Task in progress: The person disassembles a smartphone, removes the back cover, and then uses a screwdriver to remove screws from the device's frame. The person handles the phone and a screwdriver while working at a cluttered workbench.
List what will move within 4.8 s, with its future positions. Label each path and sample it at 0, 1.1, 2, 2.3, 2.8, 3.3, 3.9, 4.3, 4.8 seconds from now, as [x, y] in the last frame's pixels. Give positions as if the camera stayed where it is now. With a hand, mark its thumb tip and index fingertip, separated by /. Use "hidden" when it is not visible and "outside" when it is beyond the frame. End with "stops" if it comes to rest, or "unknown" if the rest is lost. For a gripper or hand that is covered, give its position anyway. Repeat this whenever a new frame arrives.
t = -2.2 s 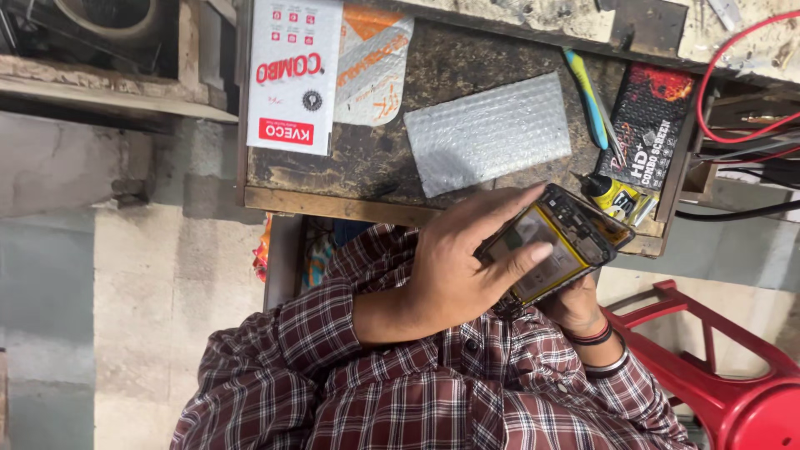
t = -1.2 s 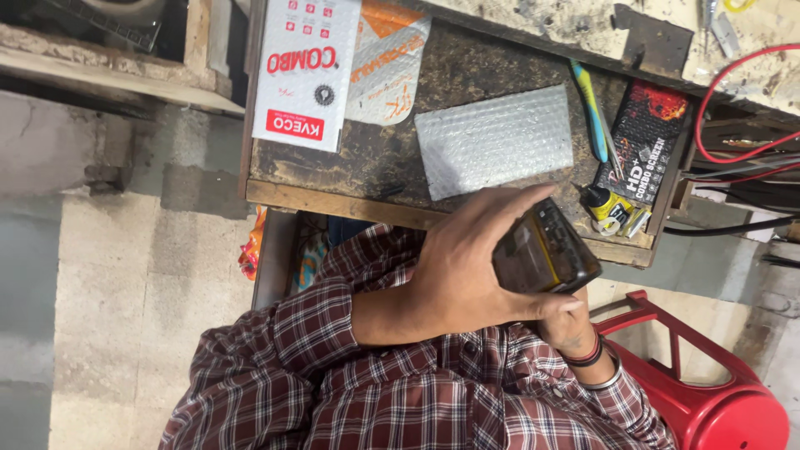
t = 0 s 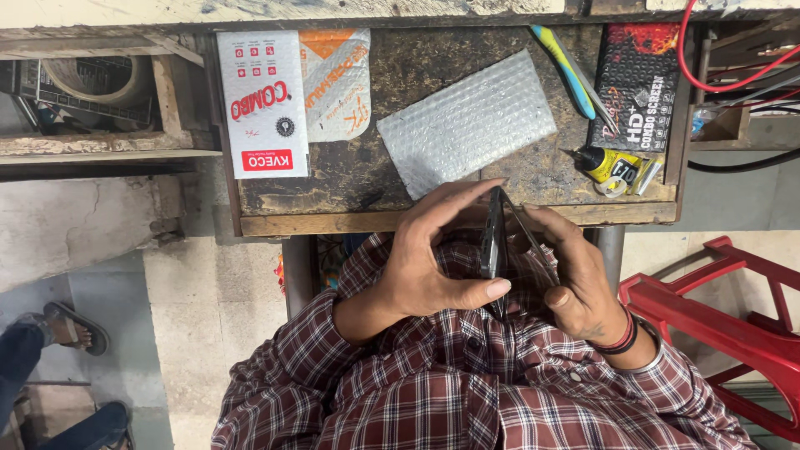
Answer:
smartphone body frame with battery: [495, 250] [490, 241] [480, 227] [472, 228] [474, 225] [476, 227] [504, 243] [503, 242] [474, 233]
dark phone display panel with orange flex circuit: [530, 247] [529, 240] [518, 233] [507, 229] [507, 225] [502, 220] [517, 244] [515, 242] [489, 230]
left hand: [503, 289]/[494, 187] [502, 283]/[492, 179] [488, 262]/[482, 163] [479, 260]/[481, 162] [479, 246]/[477, 160] [491, 257]/[478, 155] [523, 324]/[521, 182] [513, 329]/[518, 178] [503, 298]/[482, 163]
right hand: [556, 298]/[535, 209] [558, 295]/[542, 200] [518, 285]/[530, 191] [495, 294]/[520, 195] [489, 294]/[520, 191] [485, 294]/[512, 184] [498, 284]/[522, 188] [505, 271]/[527, 180] [488, 289]/[499, 189]

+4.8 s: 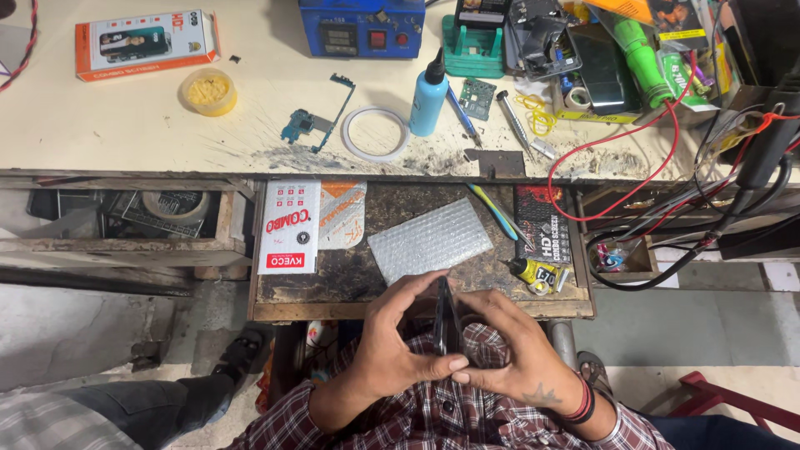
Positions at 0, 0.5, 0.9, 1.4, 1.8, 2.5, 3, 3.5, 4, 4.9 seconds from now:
dark phone display panel with orange flex circuit: [452, 323] [474, 319] [474, 319] [472, 324] [468, 334] [464, 346] [470, 340] [471, 336] [466, 341] [468, 344]
left hand: [462, 365]/[443, 272] [452, 345]/[440, 268] [456, 346]/[441, 268] [464, 348]/[441, 270] [461, 351]/[440, 277] [453, 349]/[439, 283] [448, 343]/[437, 280] [459, 353]/[437, 277] [441, 326]/[436, 273] [431, 316]/[431, 283]
right hand: [457, 381]/[459, 295] [485, 363]/[472, 299] [481, 362]/[471, 297] [486, 359]/[473, 304] [473, 371]/[472, 311] [458, 386]/[474, 313] [470, 378]/[477, 311] [482, 371]/[480, 307] [459, 397]/[477, 308] [465, 401]/[480, 308]

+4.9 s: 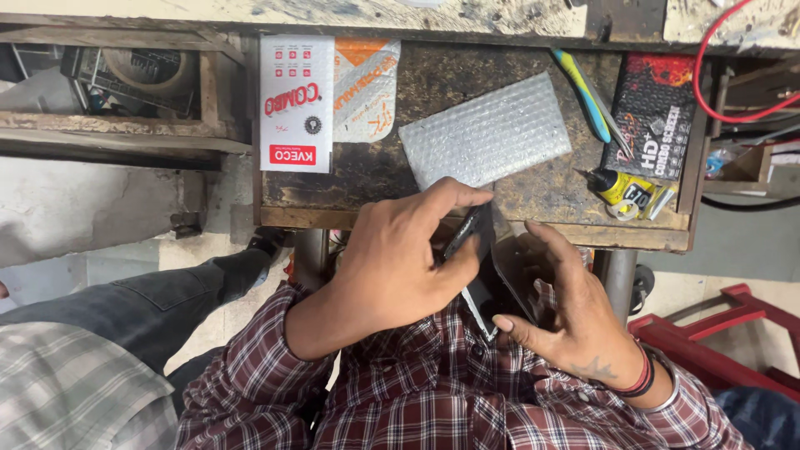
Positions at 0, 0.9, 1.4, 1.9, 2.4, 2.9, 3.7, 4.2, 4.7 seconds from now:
smartphone body frame with battery: [475, 269] [478, 257] [477, 253] [479, 254] [478, 253] [481, 252] [485, 256] [490, 253] [482, 251]
dark phone display panel with orange flex circuit: [514, 265] [516, 258] [514, 252] [525, 246] [530, 245] [539, 240] [552, 239] [567, 228] [576, 223]
left hand: [475, 242]/[480, 197] [496, 256]/[487, 188] [484, 267]/[473, 179] [472, 260]/[463, 177] [475, 265]/[465, 181] [477, 270]/[470, 183] [472, 269]/[484, 194] [467, 264]/[491, 188] [451, 242]/[498, 191]
right hand: [500, 324]/[537, 225] [502, 314]/[540, 216] [503, 307]/[541, 213] [535, 289]/[539, 225] [553, 275]/[531, 239] [557, 265]/[532, 234] [570, 267]/[566, 228] [592, 259]/[582, 238] [596, 246]/[580, 223]

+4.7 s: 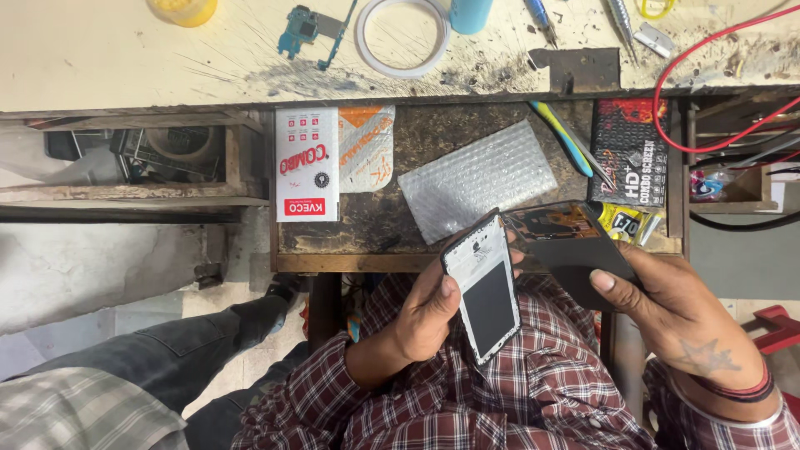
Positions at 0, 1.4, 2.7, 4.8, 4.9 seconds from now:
smartphone body frame with battery: [482, 286] [474, 285] [480, 294] outside outside
dark phone display panel with orange flex circuit: [574, 254] [589, 252] [604, 263] [754, 206] [688, 198]
left hand: [451, 279]/[494, 229] [435, 262]/[496, 234] [449, 268]/[500, 248] outside outside
right hand: [595, 276]/[578, 254] [612, 272]/[589, 251] [628, 286]/[608, 270] [748, 244]/[759, 201] [707, 228]/[691, 183]

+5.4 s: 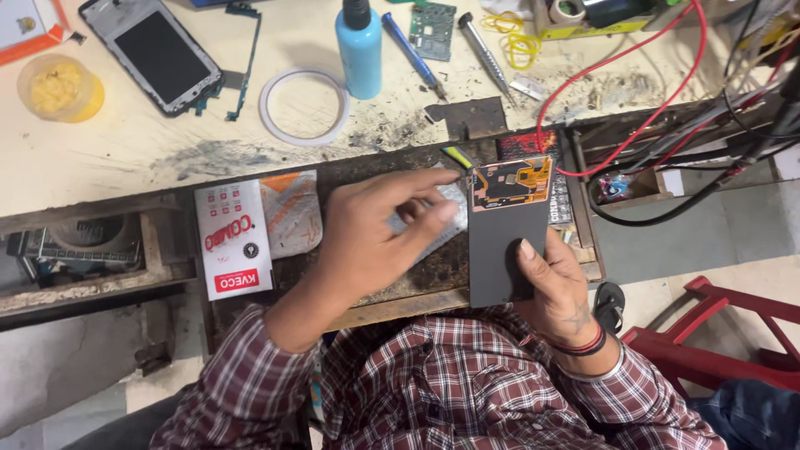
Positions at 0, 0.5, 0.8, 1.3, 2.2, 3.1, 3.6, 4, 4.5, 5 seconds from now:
dark phone display panel with orange flex circuit: [509, 233] [477, 229] [469, 228] [463, 231] [460, 237] [453, 254] [452, 271] [451, 276] stops
left hand: [448, 206]/[442, 175] [449, 211]/[443, 211] [442, 207]/[439, 211] [438, 205]/[437, 209] [440, 212]/[428, 214] [448, 218]/[436, 229] [460, 241]/[442, 247] [464, 245]/[449, 248] stops
right hand: [526, 245]/[502, 215] [490, 246]/[472, 227] [478, 249]/[465, 227] [475, 255]/[459, 234] [465, 264]/[448, 246] [508, 225]/[497, 206] [481, 225]/[497, 235] [477, 225]/[497, 238] [480, 231]/[484, 234] [480, 232]/[489, 240]

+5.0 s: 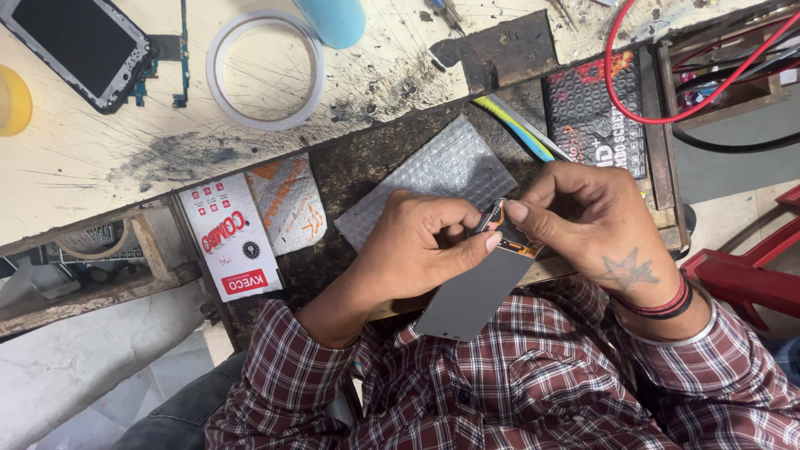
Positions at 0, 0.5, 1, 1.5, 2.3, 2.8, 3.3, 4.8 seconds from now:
left hand: [494, 237]/[480, 236] [492, 232]/[477, 236] [482, 221]/[460, 232] [480, 219]/[463, 233] [479, 220]/[466, 234] [482, 218]/[462, 233] [475, 218]/[456, 232] [485, 224]/[461, 235]
right hand: [515, 212]/[526, 220] [529, 216]/[522, 211] [548, 211]/[526, 194] [558, 216]/[530, 191] [557, 232]/[560, 206] [557, 231]/[568, 215] [556, 226]/[565, 205] [553, 225]/[578, 210]

